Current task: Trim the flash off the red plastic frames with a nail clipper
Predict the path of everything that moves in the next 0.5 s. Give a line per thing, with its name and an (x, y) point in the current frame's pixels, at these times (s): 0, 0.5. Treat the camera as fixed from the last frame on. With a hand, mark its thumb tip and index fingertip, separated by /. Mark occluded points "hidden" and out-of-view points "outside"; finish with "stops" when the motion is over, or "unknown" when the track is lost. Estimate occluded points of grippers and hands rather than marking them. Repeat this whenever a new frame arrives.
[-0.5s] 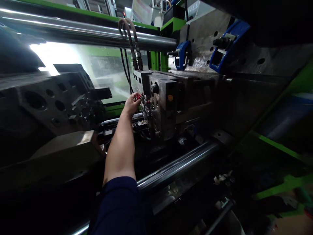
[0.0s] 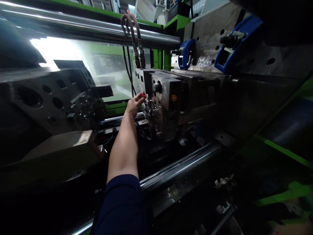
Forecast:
left hand: (146, 98)/(144, 94) (137, 100)/(138, 101)

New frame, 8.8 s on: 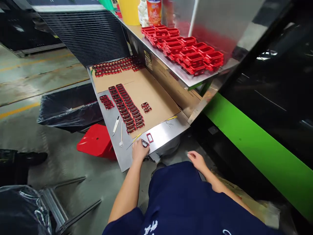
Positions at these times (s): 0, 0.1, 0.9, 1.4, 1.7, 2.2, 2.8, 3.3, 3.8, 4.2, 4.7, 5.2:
nail clipper with yellow lever: (169, 123) (169, 123) (141, 131) (150, 126) (154, 121) (152, 119) (145, 125) (144, 128) (147, 130) (164, 131) (169, 126) (164, 124)
red and black plastic frame: (145, 143) (142, 142) (124, 112) (132, 109) (136, 113) (134, 121) (135, 127) (138, 134) (139, 137) (141, 116) (131, 74) (131, 74)
left hand: (148, 145)/(144, 139) (147, 146)/(143, 139) (137, 127)/(140, 129) (149, 130)/(147, 135) (153, 141)/(147, 121) (146, 140)/(140, 124) (143, 141)/(137, 126) (143, 145)/(137, 127) (142, 144)/(136, 129) (142, 112)/(141, 110) (140, 85)/(134, 83) (148, 140)/(149, 131)

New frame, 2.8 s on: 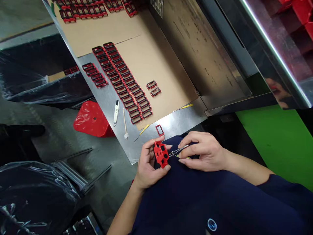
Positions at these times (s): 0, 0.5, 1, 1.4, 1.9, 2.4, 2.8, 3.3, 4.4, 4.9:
nail clipper with yellow lever: (177, 152) (174, 154) (176, 151) (186, 135) (191, 127) (184, 123) (181, 130) (187, 145) (181, 144) (184, 148)
red and black plastic frame: (161, 154) (162, 153) (159, 149) (149, 104) (128, 25) stops
red and black plastic frame: (159, 131) (159, 131) (159, 131) (159, 131) (159, 131) (159, 130) (168, 135) (161, 135) (171, 143) (167, 141)
left hand: (170, 166)/(157, 141) (165, 163)/(157, 141) (163, 160)/(153, 140) (153, 102)/(150, 98) (148, 53)/(137, 47) (159, 136)/(159, 124) (173, 139)/(162, 124) (167, 136)/(160, 130) (173, 146)/(170, 130) (164, 137)/(171, 137)
right hand: (180, 159)/(180, 158) (178, 161)/(178, 159) (177, 156)/(174, 142) (184, 133)/(183, 131) (191, 126)/(189, 125) (183, 122)/(183, 122) (184, 133)/(182, 127) (188, 146)/(185, 142) (181, 147)/(170, 139) (186, 150)/(179, 146)

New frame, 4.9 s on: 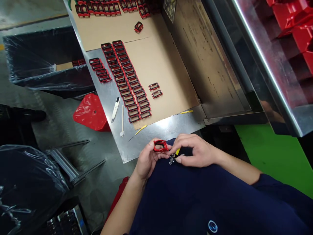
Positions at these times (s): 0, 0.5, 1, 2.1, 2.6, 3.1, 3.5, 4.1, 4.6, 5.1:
nail clipper with yellow lever: (174, 156) (171, 155) (179, 148) (180, 155) (180, 155) (179, 159) (179, 138) (176, 126) stops
red and black plastic frame: (160, 146) (165, 144) (167, 152) (169, 153) (168, 153) (168, 155) (158, 157) (146, 158) (125, 132) (104, 82)
left hand: (156, 142)/(164, 142) (167, 151)/(161, 135) (172, 160)/(162, 141) (177, 165)/(165, 144) (177, 167)/(164, 144) (178, 167)/(163, 144) (169, 167)/(152, 146) (155, 169)/(140, 148) (123, 131)/(123, 122) (111, 82)/(97, 85)
right hand: (177, 158)/(170, 154) (172, 157)/(165, 152) (182, 152)/(179, 147) (180, 164)/(181, 163) (180, 163)/(179, 163) (182, 165)/(179, 165) (182, 143)/(183, 140) (175, 128)/(175, 124) (173, 128)/(175, 122) (173, 128)/(174, 122)

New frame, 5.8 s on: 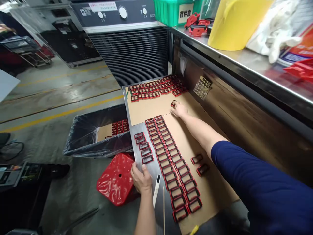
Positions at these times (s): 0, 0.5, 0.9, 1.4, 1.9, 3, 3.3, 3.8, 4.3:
nail clipper with yellow lever: (240, 220) (240, 220) (240, 220) (240, 220) (240, 220) outside outside outside outside
red and black plastic frame: (174, 104) (169, 96) (171, 94) (174, 94) stops
red and black plastic frame: (202, 169) (202, 169) (202, 169) (202, 169) (203, 164) outside outside outside outside
left hand: (141, 164)/(136, 161) (141, 166)/(135, 162) (141, 167)/(134, 163) (143, 163)/(137, 160) (206, 172)/(201, 163) outside outside outside outside
right hand: (171, 109)/(173, 106) (168, 99)/(169, 98) (169, 95)/(172, 94) (185, 113)/(185, 115) (257, 228)/(248, 215) outside outside outside unknown

